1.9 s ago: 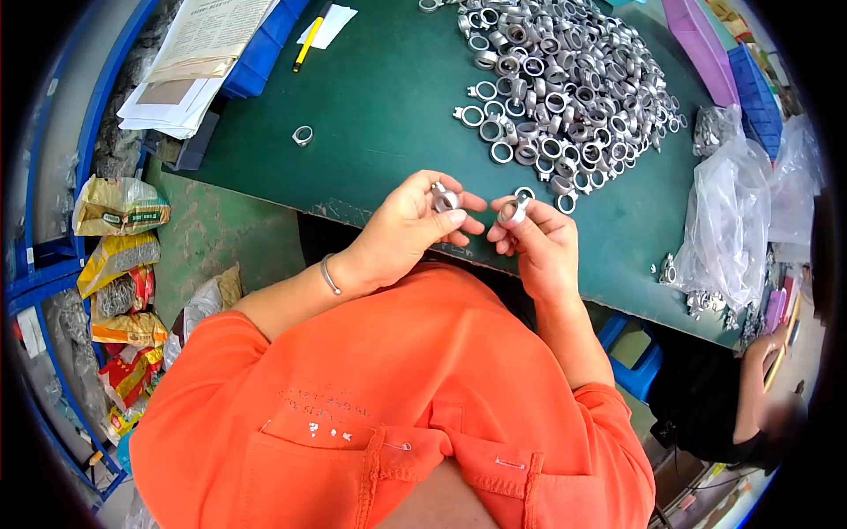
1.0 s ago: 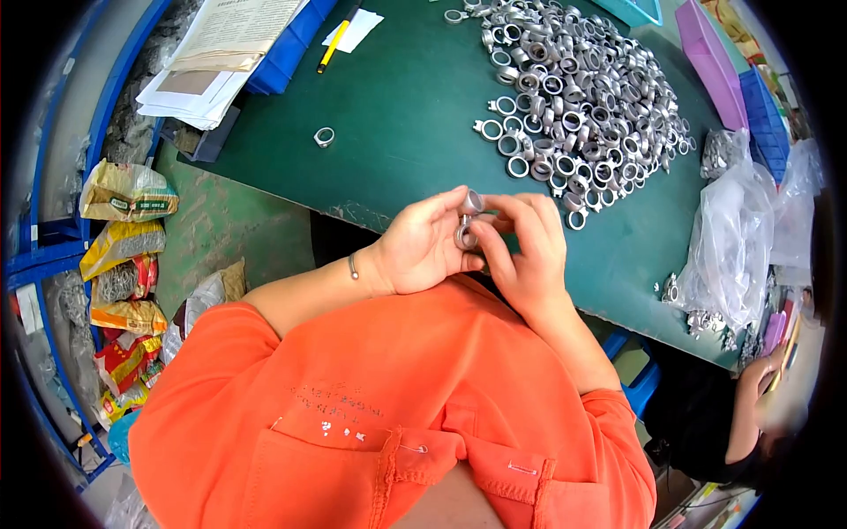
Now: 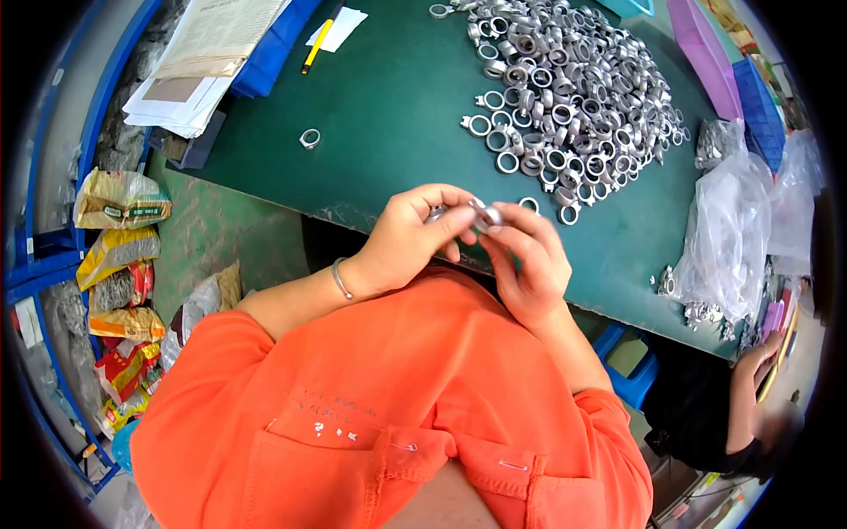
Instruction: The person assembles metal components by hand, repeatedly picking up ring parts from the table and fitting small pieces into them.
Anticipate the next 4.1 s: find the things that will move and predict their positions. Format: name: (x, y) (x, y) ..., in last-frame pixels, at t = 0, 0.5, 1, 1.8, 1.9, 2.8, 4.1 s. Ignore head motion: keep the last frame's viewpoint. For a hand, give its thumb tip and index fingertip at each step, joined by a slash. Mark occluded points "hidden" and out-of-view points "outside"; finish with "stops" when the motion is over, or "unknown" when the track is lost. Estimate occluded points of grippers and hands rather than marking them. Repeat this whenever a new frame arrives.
silver metal ring: (435, 214) (451, 224) (447, 240) (441, 223) (444, 236) (437, 229) (400, 246)
silver metal ring: (528, 206) (516, 222) (494, 230) (489, 230) (467, 233) hidden hidden
silver metal ring: (508, 161) (508, 161) (508, 161) (508, 161) (508, 161) (486, 220) hidden
silver metal ring: (498, 140) (498, 140) (498, 140) (498, 140) (498, 140) (498, 140) (481, 182)
left hand: (475, 221)/(477, 217) (480, 230)/(479, 226) (482, 249)/(482, 240) (476, 229)/(485, 223) (461, 200)/(482, 209) (475, 236)/(474, 230) (411, 213)/(423, 222)
right hand: (485, 237)/(497, 226) (525, 220)/(528, 208) (497, 245)/(493, 220) (494, 243)/(503, 234) (465, 266)/(469, 254) (482, 237)/(488, 227) (486, 199)/(491, 192)

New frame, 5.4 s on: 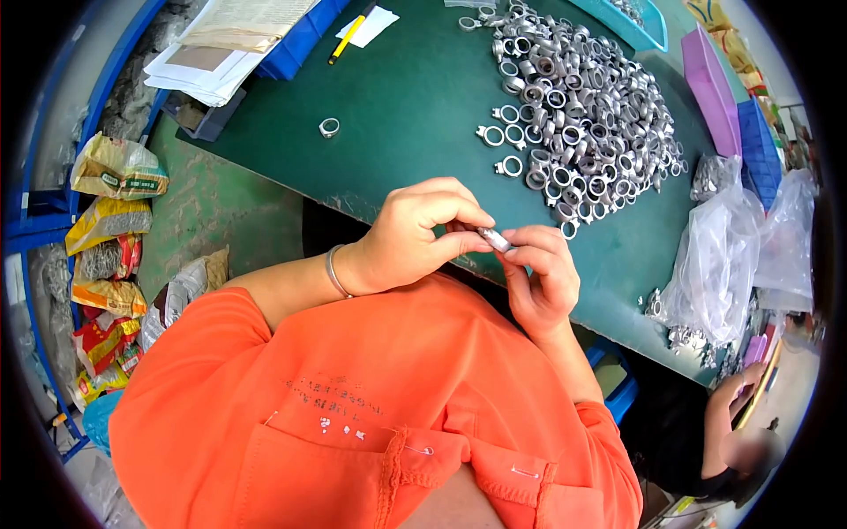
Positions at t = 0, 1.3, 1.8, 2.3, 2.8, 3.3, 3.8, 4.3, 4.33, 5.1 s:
silver metal ring: (495, 239) (452, 193) hidden hidden hidden hidden hidden hidden hidden hidden
silver metal ring: (511, 165) (495, 196) (470, 193) (418, 179) (432, 200) hidden hidden hidden hidden hidden
silver metal ring: (492, 135) (492, 135) (492, 135) (470, 170) (481, 203) (436, 207) (425, 189) (438, 221) (440, 222) (446, 260)
silver metal ring: hidden hidden hidden (512, 129) (512, 129) (512, 129) (467, 186) (486, 217) (488, 219) (483, 266)
left hand: (481, 242)/(486, 224) (484, 206)/(486, 204) (466, 184)/(481, 186) (451, 187)/(453, 190) (469, 218)/(466, 206) (441, 175)/(455, 188) (458, 188)/(463, 190) (471, 232)/(474, 226) (472, 234)/(474, 228) (456, 238)/(484, 246)
right hand: (504, 251)/(514, 254) (490, 214)/(496, 204) (470, 235)/(475, 231) (476, 180)/(476, 179) (501, 195)/(494, 190) (464, 206)/(465, 196) (467, 208)/(470, 194) (477, 233)/(487, 222) (478, 236)/(489, 226) (484, 295)/(488, 285)

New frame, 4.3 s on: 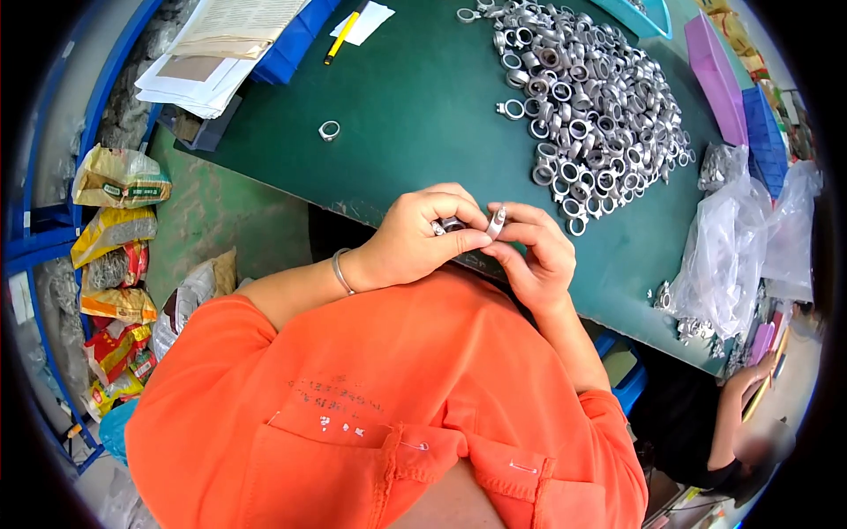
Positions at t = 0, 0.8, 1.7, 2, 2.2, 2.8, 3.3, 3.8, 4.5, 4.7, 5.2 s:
silver metal ring: (447, 226) (463, 269) hidden hidden hidden hidden hidden hidden hidden hidden hidden
silver metal ring: (496, 224) (493, 272) hidden hidden hidden hidden hidden hidden hidden hidden hidden
silver metal ring: hidden hidden (521, 275) (517, 267) (520, 269) (493, 263) (481, 238) (479, 247) (469, 228) (467, 223) (461, 211)
silver metal ring: hidden (585, 235) (585, 235) (585, 235) (585, 235) (585, 235) (524, 255) (526, 255) (525, 259) (522, 259) (545, 199)
left hand: (481, 238)/(483, 231) (464, 242)/(493, 248) (462, 300)/(466, 293) (503, 275)/(507, 269) (501, 280)/(506, 275) (497, 230)/(514, 250) (504, 244)/(503, 246) (506, 262)/(504, 258) (501, 267)/(505, 262) (500, 267)/(502, 261) (490, 219)/(485, 202)
right hand: (486, 238)/(498, 229) (494, 299)/(498, 290) (526, 287)/(546, 281) (507, 283)/(538, 270) (530, 268)/(530, 245) (506, 288)/(518, 276) (507, 265)/(518, 257) (510, 260)/(523, 252) (528, 250)/(515, 237) (526, 247)/(509, 237) (533, 206)/(532, 183)

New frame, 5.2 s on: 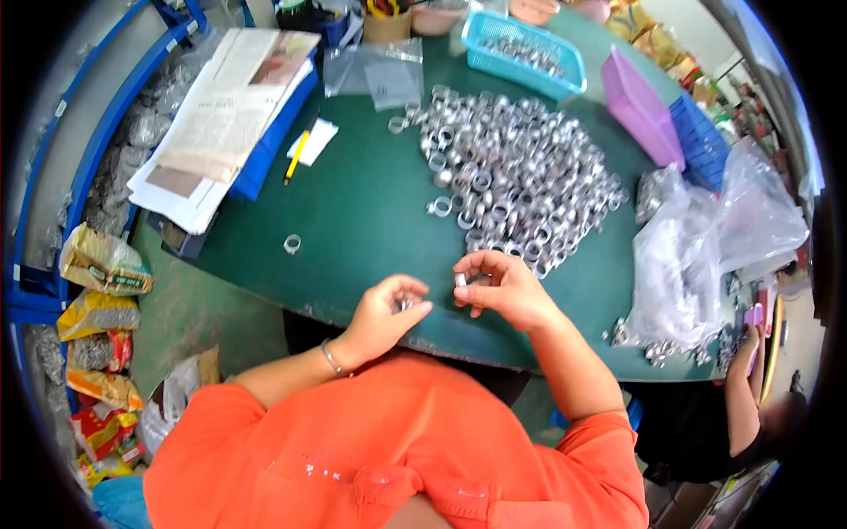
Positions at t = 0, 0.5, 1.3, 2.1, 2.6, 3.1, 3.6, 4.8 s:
silver metal ring: (404, 303) (400, 300) (402, 308) (405, 319) (407, 320) (405, 320) hidden hidden
silver metal ring: hidden (470, 259) (443, 301) (443, 317) (442, 319) (442, 317) (420, 320) (403, 320)
silver metal ring: hidden hidden hidden hidden hidden hidden (471, 255) (437, 315)
left hand: (429, 305)/(423, 292) (417, 297)/(423, 296) (424, 307)/(426, 308) (430, 329)/(429, 316) (434, 328)/(435, 315) (434, 326)/(434, 315) (409, 293)/(433, 302) (432, 327)/(431, 320)
right hand: (459, 289)/(458, 269) (493, 187)/(493, 180) (448, 314)/(447, 303) (448, 322)/(452, 309) (448, 320)/(445, 309) (447, 324)/(447, 311) (436, 321)/(438, 310) (453, 318)/(459, 297)

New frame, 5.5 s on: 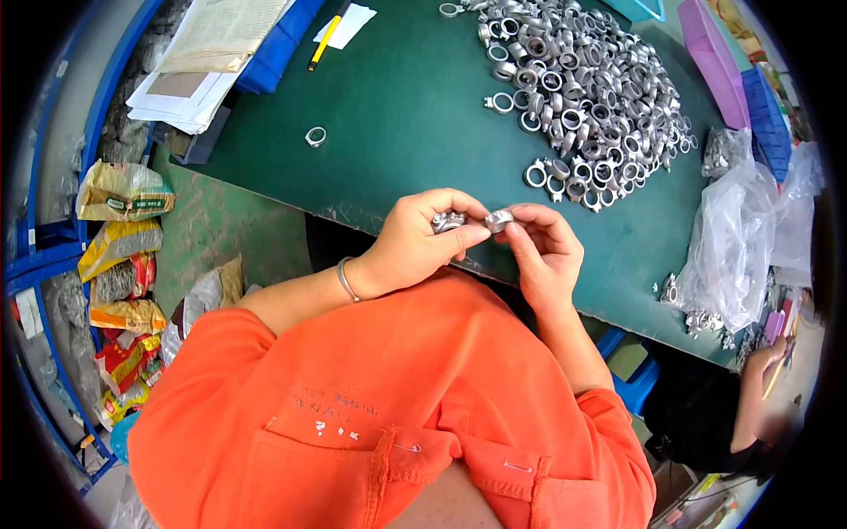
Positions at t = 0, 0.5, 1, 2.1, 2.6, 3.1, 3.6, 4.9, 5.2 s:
silver metal ring: (499, 221) (470, 233) (449, 222) (458, 253) (441, 231) (446, 235) (436, 242) (387, 279) (372, 255)
silver metal ring: hidden hidden (509, 210) (515, 229) (495, 243) (495, 246) (461, 230) hidden hidden
silver metal ring: (536, 175) (536, 175) (536, 175) (536, 175) (536, 175) (536, 175) (536, 174) (411, 277) (385, 254)
left hand: (482, 233)/(484, 225) (467, 205)/(487, 206) (478, 227)/(483, 227) (487, 230)/(490, 237) (479, 236)/(481, 237) (480, 241)/(484, 236) (460, 213)/(474, 210) (415, 243)/(436, 254) (388, 233)/(398, 241)
right hand: (504, 230)/(507, 212) (478, 262)/(480, 246) (503, 228)/(512, 217) (518, 247)/(535, 212) (494, 258)/(496, 243) (495, 260)/(495, 249) (540, 180)/(543, 178) (517, 214)/(519, 205) (540, 201)/(555, 193)

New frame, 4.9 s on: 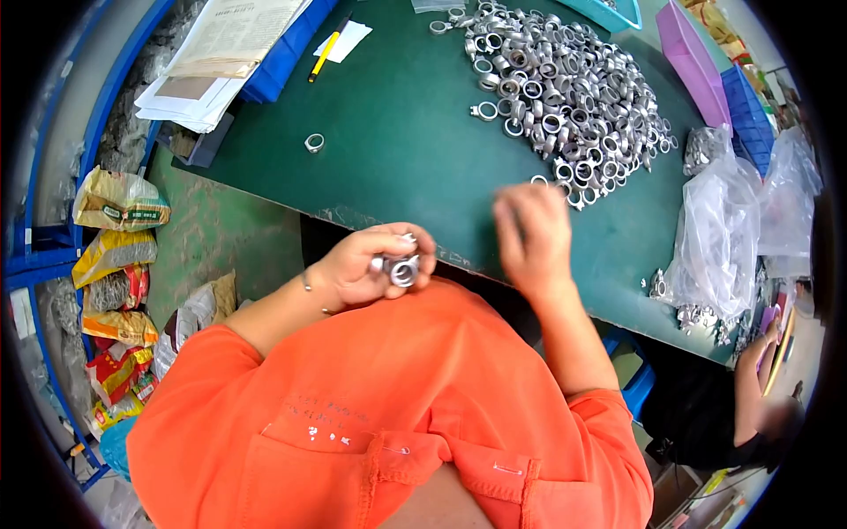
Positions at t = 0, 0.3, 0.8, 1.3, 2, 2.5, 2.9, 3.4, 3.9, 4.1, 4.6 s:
silver metal ring: (381, 266) (366, 257) hidden hidden hidden hidden hidden hidden hidden hidden hidden
silver metal ring: (404, 271) (378, 260) hidden hidden hidden hidden hidden hidden hidden hidden hidden
silver metal ring: (539, 184) (539, 193) (507, 230) (491, 233) (458, 207) (454, 220) (453, 227) hidden hidden hidden hidden
silver metal ring: hidden hidden (553, 188) (553, 188) (555, 188) (492, 216) (499, 227) (472, 230) (444, 214) (442, 213) (444, 228)
silver metal ring: hidden hidden hidden hidden hidden (549, 170) (549, 170) (549, 170) (497, 205) (486, 216) (488, 224)
left hand: (407, 238)/(427, 248) (381, 238)/(390, 247) (416, 266)/(417, 247) (486, 252)/(472, 237) (469, 220)/(474, 210) (483, 232)/(485, 226) (480, 241)/(483, 231) (464, 212)/(485, 213) (470, 215)/(472, 224) (471, 211)/(473, 223) (477, 236)/(477, 232)
right hand: (502, 209)/(504, 200) (524, 200)/(538, 192) (501, 243)/(504, 233) (490, 250)/(515, 233) (554, 191)/(565, 180) (502, 230)/(516, 201) (504, 229)/(501, 215) (484, 242)/(495, 234) (497, 214)/(501, 213) (481, 233)/(488, 223) (490, 232)/(496, 223)

